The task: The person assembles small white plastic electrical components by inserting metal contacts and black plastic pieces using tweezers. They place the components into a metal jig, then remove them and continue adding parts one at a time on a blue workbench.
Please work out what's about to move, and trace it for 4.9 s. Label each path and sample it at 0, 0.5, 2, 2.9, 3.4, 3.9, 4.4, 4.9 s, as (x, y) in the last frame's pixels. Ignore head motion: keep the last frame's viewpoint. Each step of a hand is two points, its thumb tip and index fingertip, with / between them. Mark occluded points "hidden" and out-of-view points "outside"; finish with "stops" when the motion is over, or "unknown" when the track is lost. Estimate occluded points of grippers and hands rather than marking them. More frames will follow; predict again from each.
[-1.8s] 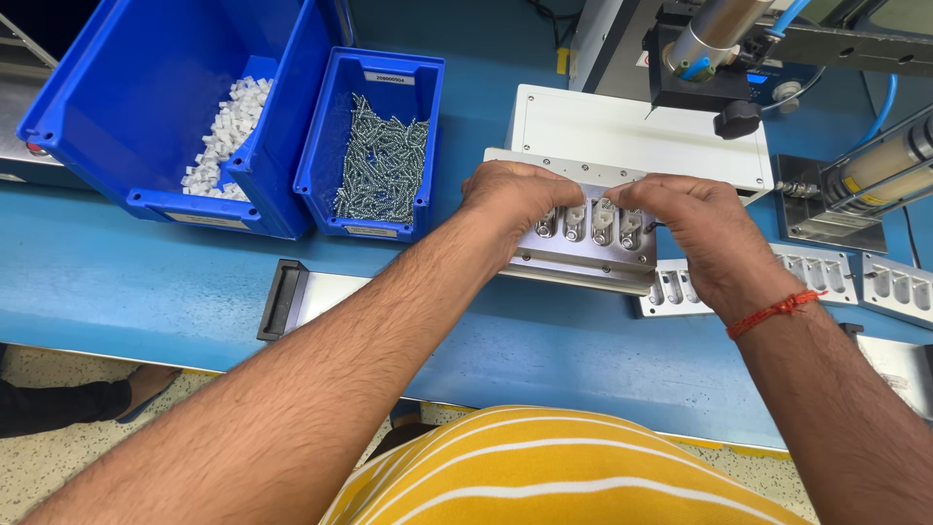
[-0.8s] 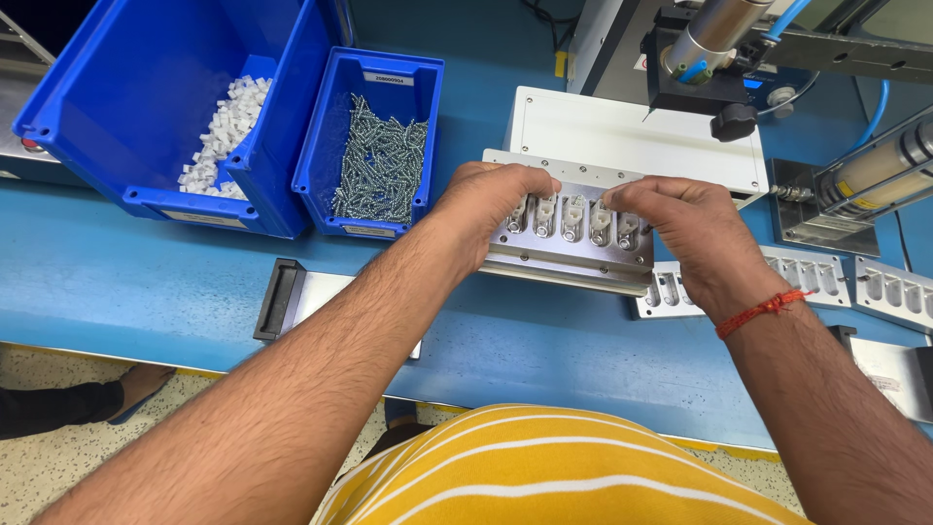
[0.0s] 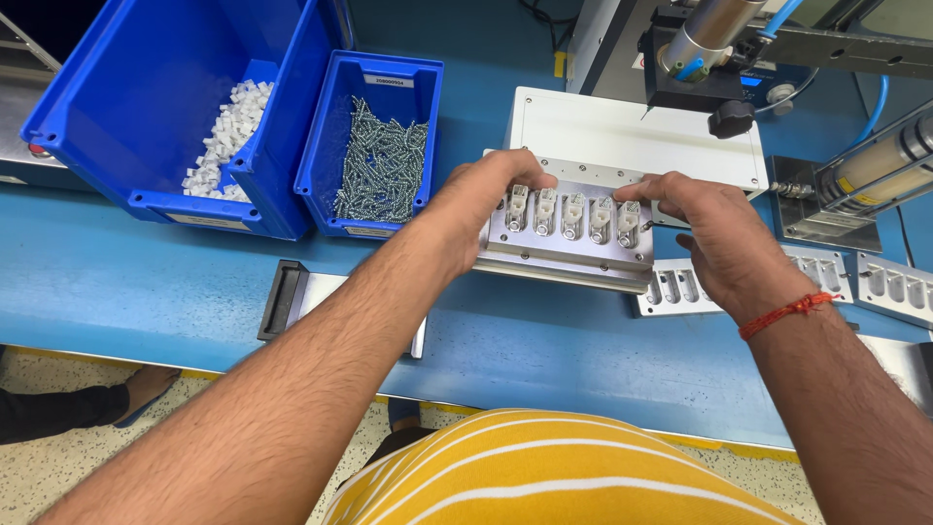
five-slot metal jig plate: (570, 225) (570, 225) (581, 223) (265, 289) (276, 294) (293, 292) stops
handful of small white plastic caps: hidden hidden hidden hidden hidden (190, 157) (161, 132) (156, 126)
white plastic component with metal contact: (516, 209) (516, 209) (537, 215) (216, 284) (231, 288) (243, 286) stops
white plastic component with metal contact: (544, 213) (544, 213) (567, 218) (239, 285) (254, 290) (267, 288) stops
left hand: (538, 180)/(537, 188) (521, 187)/(541, 189) (429, 356)/(424, 333) (188, 142)/(194, 115) (231, 192)/(245, 176) (223, 145)/(236, 155) (157, 93)/(201, 101) (151, 85)/(200, 95)
right hand: (645, 196)/(622, 200) (635, 203)/(624, 209) (577, 274)/(561, 167) (242, 327)/(249, 237) (260, 332)/(253, 239) (262, 313)/(284, 247) (266, 307)/(283, 253) (275, 292)/(287, 255)

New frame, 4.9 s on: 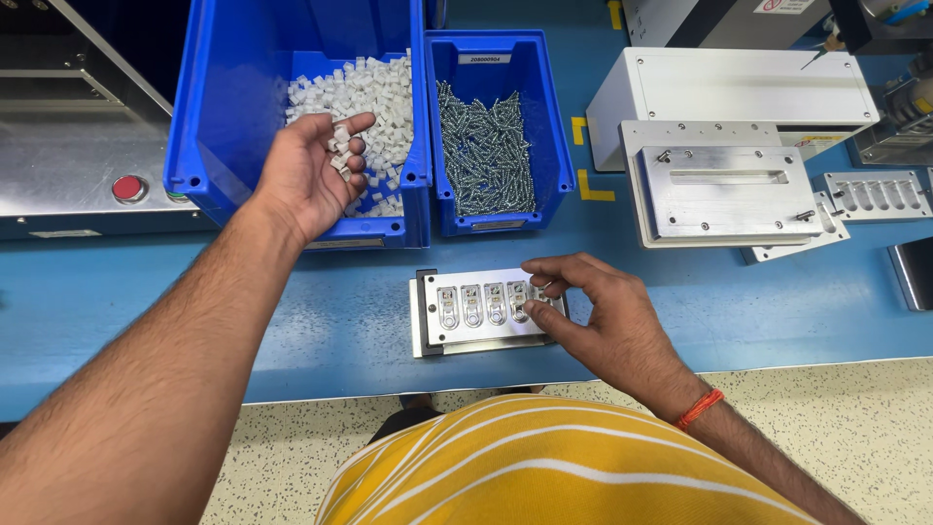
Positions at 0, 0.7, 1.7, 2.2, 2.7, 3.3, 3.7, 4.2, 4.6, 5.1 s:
handful of small white plastic caps: (341, 150) (344, 151) (484, 331) (452, 326) (447, 326) (444, 320) (450, 315) (465, 310) (481, 310) (462, 314)
left hand: (338, 104)/(383, 106) (347, 103)/(376, 108) (501, 271)/(527, 310) (468, 311)/(489, 302) (458, 285)/(479, 305) (454, 280)/(474, 299) (457, 274)/(477, 292) (467, 275)/(491, 279) (487, 271)/(511, 277) (469, 276)/(485, 280)
right hand: (534, 311)/(529, 270) (541, 317)/(531, 275) (553, 302)/(542, 286) (561, 288)/(553, 283) (545, 291)/(544, 285) (543, 285)/(562, 297) (547, 286)/(571, 309) (534, 281)/(560, 296) (498, 313)/(507, 281) (535, 280)/(540, 275)

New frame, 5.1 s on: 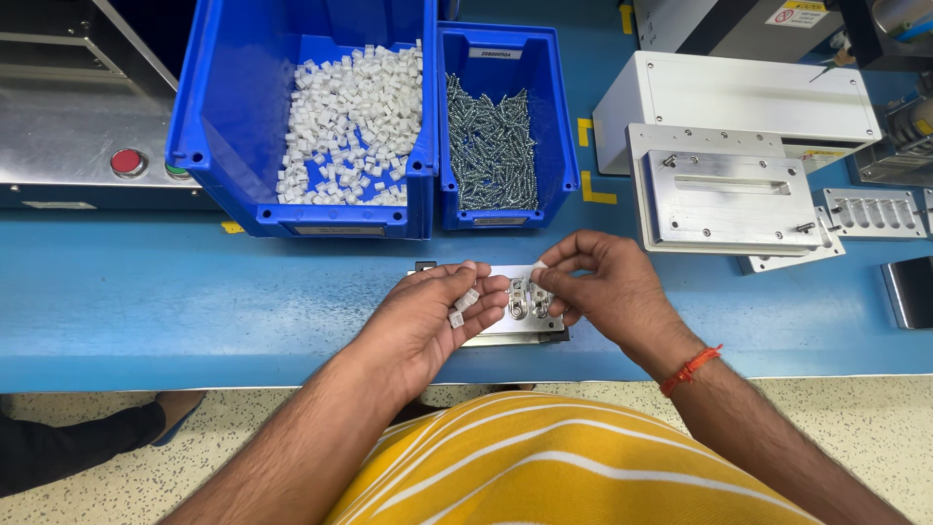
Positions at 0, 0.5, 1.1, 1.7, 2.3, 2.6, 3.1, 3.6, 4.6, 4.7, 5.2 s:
handful of small white plastic caps: (462, 306) (437, 314) (432, 312) (434, 314) (444, 316) (454, 322) (437, 323) (424, 324) (434, 306) (433, 308) (424, 321)
left hand: (471, 268)/(487, 273) (459, 282)/(471, 277) (447, 293)/(458, 282) (446, 296)/(457, 283) (465, 292)/(471, 280) (483, 294)/(484, 282) (450, 308)/(465, 286) (430, 295)/(448, 289) (448, 276)/(457, 269) (442, 280)/(452, 272) (445, 283)/(456, 282)
right hand: (537, 276)/(542, 272) (529, 288)/(530, 282) (521, 289)/(522, 282) (518, 288)/(523, 281) (522, 289)/(523, 276) (504, 295)/(494, 283) (513, 288)/(508, 281) (497, 290)/(502, 287) (500, 289)/(504, 278) (499, 291)/(501, 281) (466, 295)/(466, 278)

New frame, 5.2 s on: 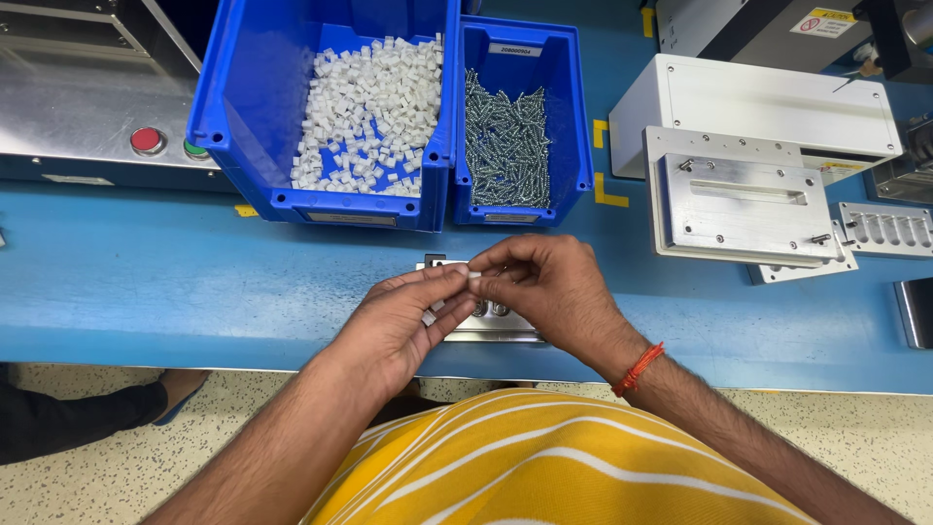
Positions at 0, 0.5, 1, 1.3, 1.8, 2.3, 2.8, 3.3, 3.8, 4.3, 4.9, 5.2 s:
handful of small white plastic caps: (433, 311) (413, 308) (419, 285) (421, 281) (430, 274) (416, 293) (349, 192) hidden hidden hidden hidden hidden
left hand: (456, 275)/(466, 274) (425, 278)/(433, 269) (422, 280)/(432, 269) (424, 277)/(432, 264) (427, 273)/(433, 258) (434, 270)/(432, 254) (361, 144)/(371, 140) (373, 203)/(370, 172) (440, 285)/(438, 283) (443, 279)/(438, 277) (459, 311)/(442, 282) (465, 297)/(450, 266)
right hand: (477, 287)/(477, 271) (483, 288)/(487, 278) (482, 283)/(486, 278) (477, 283)/(481, 273) (475, 284)/(482, 273) (456, 271)/(444, 256) (471, 261)/(466, 251) (453, 287)/(454, 281) (450, 281)/(457, 277) (450, 282)/(458, 275) (478, 310)/(478, 278) (476, 300)/(479, 273)

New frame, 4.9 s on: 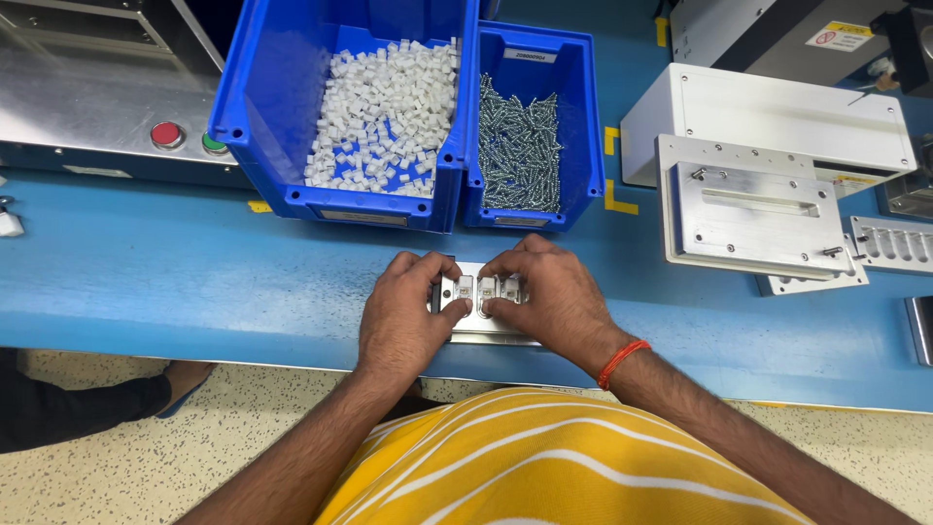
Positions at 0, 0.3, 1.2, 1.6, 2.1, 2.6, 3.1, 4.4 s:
white plastic component with metal contact: (464, 289) (468, 285) (501, 242) (496, 280) (468, 272) (453, 310) (481, 310) (451, 289)
white plastic component with metal contact: (488, 289) (490, 285) (575, 255) (569, 280) (595, 281) (572, 291) (605, 274) (602, 267)
white plastic component with metal contact: (533, 301) (533, 301) (533, 301) (533, 301) (533, 301) (535, 289) (531, 271) (468, 257)
left hand: (469, 311)/(453, 282) (476, 298)/(462, 266) (489, 219)/(503, 232) (498, 259)/(510, 269) (463, 245)/(476, 257) (464, 276)/(464, 274) (518, 244)/(543, 265) (467, 225)/(476, 239)
right hand: (488, 311)/(489, 279) (487, 300)/(490, 274) (602, 221)/(553, 231) (582, 243)/(553, 266) (604, 250)/(586, 259) (536, 305)/(537, 275) (544, 295)/(535, 250) (613, 236)/(596, 245)

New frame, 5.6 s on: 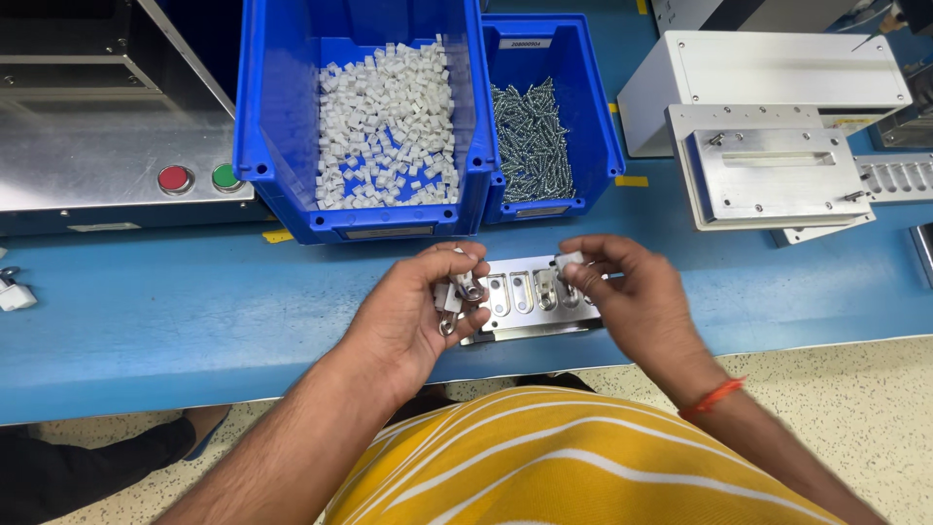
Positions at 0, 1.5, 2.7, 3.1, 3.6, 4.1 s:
white plastic component with metal contact: (448, 303) (618, 325) (628, 322) (617, 300) (651, 306) (573, 294)
white plastic component with metal contact: (570, 267) (627, 263) (625, 258) (586, 243) (630, 246) (563, 248)
white plastic component with metal contact: (466, 281) (645, 289) (652, 282) (629, 255) (672, 262) (597, 261)
white plastic component with metal contact: (570, 290) hidden (576, 283) (637, 232) (597, 256) (493, 271)
left hand: (468, 251)/(480, 252) (617, 236)/(630, 262) (611, 218)/(633, 255) (561, 214)/(616, 223) (605, 211)/(663, 222) (553, 206)/(578, 232)
right hand: (564, 272)/(559, 250) (629, 289)/(652, 285) (627, 266)/(645, 284) (752, 220)/(744, 264) (705, 261)/(711, 272) (733, 220)/(754, 267)

